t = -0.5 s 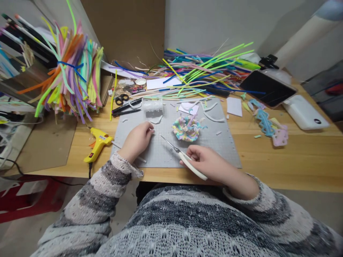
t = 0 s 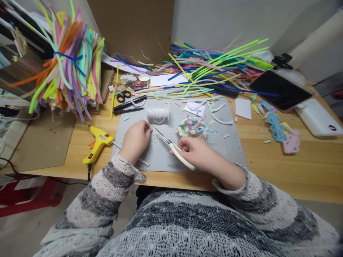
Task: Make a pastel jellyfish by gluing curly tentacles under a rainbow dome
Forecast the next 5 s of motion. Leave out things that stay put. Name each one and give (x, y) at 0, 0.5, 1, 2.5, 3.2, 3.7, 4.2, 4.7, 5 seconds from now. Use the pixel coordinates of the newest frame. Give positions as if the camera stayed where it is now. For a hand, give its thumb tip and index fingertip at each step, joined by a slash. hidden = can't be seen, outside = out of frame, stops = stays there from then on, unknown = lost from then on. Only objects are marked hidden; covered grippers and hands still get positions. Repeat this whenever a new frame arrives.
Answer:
white-handled scissors: (174, 148) (177, 155) (179, 154) (181, 153) (186, 152) (188, 143) (195, 158) (197, 177) (197, 172)
spool of clear bead string: (158, 113) (158, 113) (158, 113) (158, 113) (154, 115) (165, 147) (153, 158) (155, 166) (158, 157)
left hand: (150, 130)/(149, 130) (154, 132)/(151, 130) (157, 136)/(153, 133) (160, 139)/(158, 138) (151, 124)/(148, 113) (157, 150)/(167, 146) (149, 164)/(157, 154) (150, 163)/(158, 154) (154, 153)/(163, 146)
right hand: (168, 153)/(182, 154) (171, 161)/(183, 161) (171, 161)/(184, 162) (173, 159)/(186, 160) (178, 168)/(187, 159) (174, 161)/(183, 146) (182, 178)/(193, 163) (195, 191)/(203, 185) (195, 181)/(202, 178)

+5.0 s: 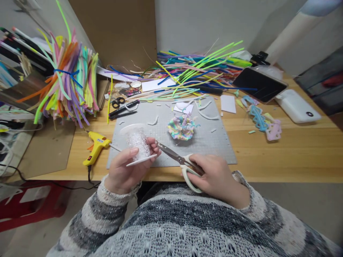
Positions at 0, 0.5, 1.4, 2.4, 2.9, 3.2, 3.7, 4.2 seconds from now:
white-handled scissors: (185, 163) (185, 163) (184, 166) (178, 158) (178, 158) (178, 157) (204, 169) (218, 122)
spool of clear bead string: (137, 144) (140, 143) (144, 145) (152, 140) (152, 140) (152, 139) (125, 106) (146, 97)
left hand: (141, 147)/(151, 141) (143, 148)/(155, 140) (150, 151)/(156, 146) (160, 142)/(159, 140) (160, 142)/(160, 140) (161, 142)/(160, 139) (137, 111)/(136, 109) (149, 105)/(145, 93)
right hand: (184, 171)/(191, 169) (182, 171)/(191, 168) (176, 175)/(186, 171) (170, 161)/(180, 167) (170, 162)/(180, 167) (170, 161)/(180, 165) (205, 179)/(203, 173) (221, 128)/(220, 123)

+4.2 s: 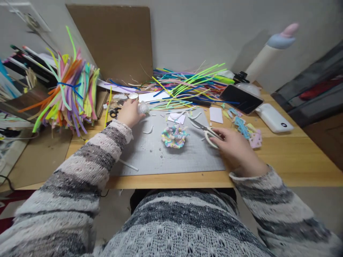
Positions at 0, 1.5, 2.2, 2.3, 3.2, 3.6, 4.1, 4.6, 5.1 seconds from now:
white-handled scissors: (208, 131) (195, 123) stops
yellow hot glue gun: (96, 151) (96, 151) (96, 151) (96, 151) (96, 151) (96, 151) (96, 151) (94, 158) (150, 167)
small clear bead: hidden (177, 157) (165, 158) (164, 159) (174, 161) (177, 162) (178, 156) (179, 154) (188, 150)
left hand: (145, 116)/(141, 105) (175, 156)/(176, 155) (164, 159)/(165, 159) (162, 159)/(164, 160) (172, 161)/(175, 160) (175, 164)/(176, 161) (104, 153)/(87, 153) (96, 164)/(101, 162) (143, 164)/(157, 176)
right hand: (210, 138)/(209, 133) (178, 160)/(177, 159) (180, 169)/(171, 168) (180, 165)/(172, 163) (175, 164)/(174, 164) (177, 163)/(177, 163) (177, 157)/(179, 159) (178, 155)/(179, 156) (188, 149)/(188, 153)

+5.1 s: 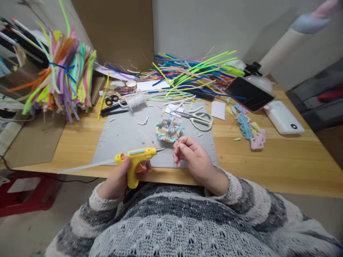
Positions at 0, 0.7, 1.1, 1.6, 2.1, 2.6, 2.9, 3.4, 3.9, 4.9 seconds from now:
small clear bead: (178, 146) (177, 150) (174, 150) stops
right hand: (178, 144)/(178, 148) (179, 148)/(177, 152) (176, 147)/(175, 151) (176, 147)/(175, 152) (176, 148)/(175, 152) (175, 152)/(174, 152) (176, 152)/(175, 152) stops

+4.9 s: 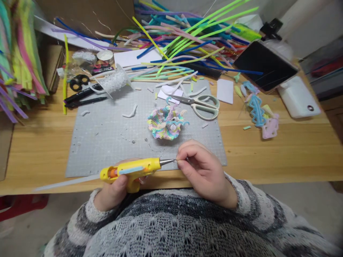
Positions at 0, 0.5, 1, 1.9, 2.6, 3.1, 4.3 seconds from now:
yellow hot glue gun: (132, 171) (95, 157) (55, 143) (70, 135) stops
small clear bead: (176, 160) (176, 163) (192, 145) hidden hidden hidden hidden
right hand: (178, 163)/(178, 164) (179, 164)/(179, 167) (193, 147)/(194, 146) (198, 141)/(199, 142) (193, 109)/(197, 109) (195, 108)/(196, 108) (182, 122)/(183, 121)

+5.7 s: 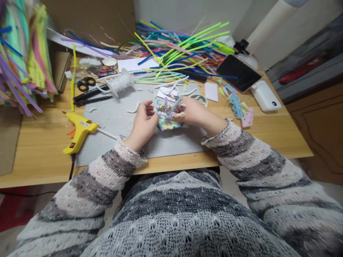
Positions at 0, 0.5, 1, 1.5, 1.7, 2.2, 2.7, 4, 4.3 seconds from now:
left hand: (157, 116)/(153, 103) (156, 116)/(153, 103) (157, 116)/(154, 104) (158, 116)/(154, 104) (158, 116)/(154, 103) (157, 117)/(154, 104) (157, 118)/(155, 104) (148, 135)/(152, 132) (148, 133)/(148, 135)

